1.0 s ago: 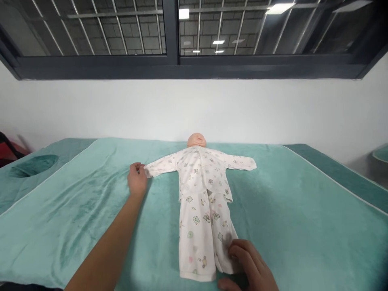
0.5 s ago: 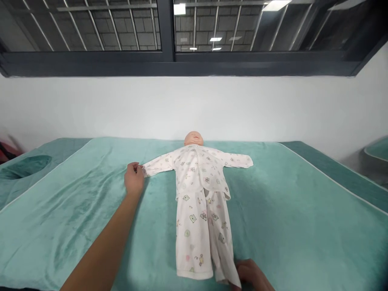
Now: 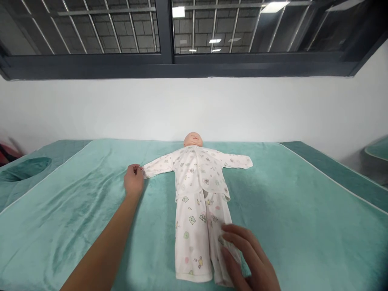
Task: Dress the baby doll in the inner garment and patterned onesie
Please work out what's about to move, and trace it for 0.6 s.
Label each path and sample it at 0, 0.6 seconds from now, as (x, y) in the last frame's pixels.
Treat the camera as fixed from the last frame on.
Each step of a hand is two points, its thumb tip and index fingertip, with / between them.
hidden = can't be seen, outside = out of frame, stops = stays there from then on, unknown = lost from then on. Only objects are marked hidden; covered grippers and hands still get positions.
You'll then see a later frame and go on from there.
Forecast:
right hand: (221, 245)/(218, 230) (206, 194)/(197, 195)

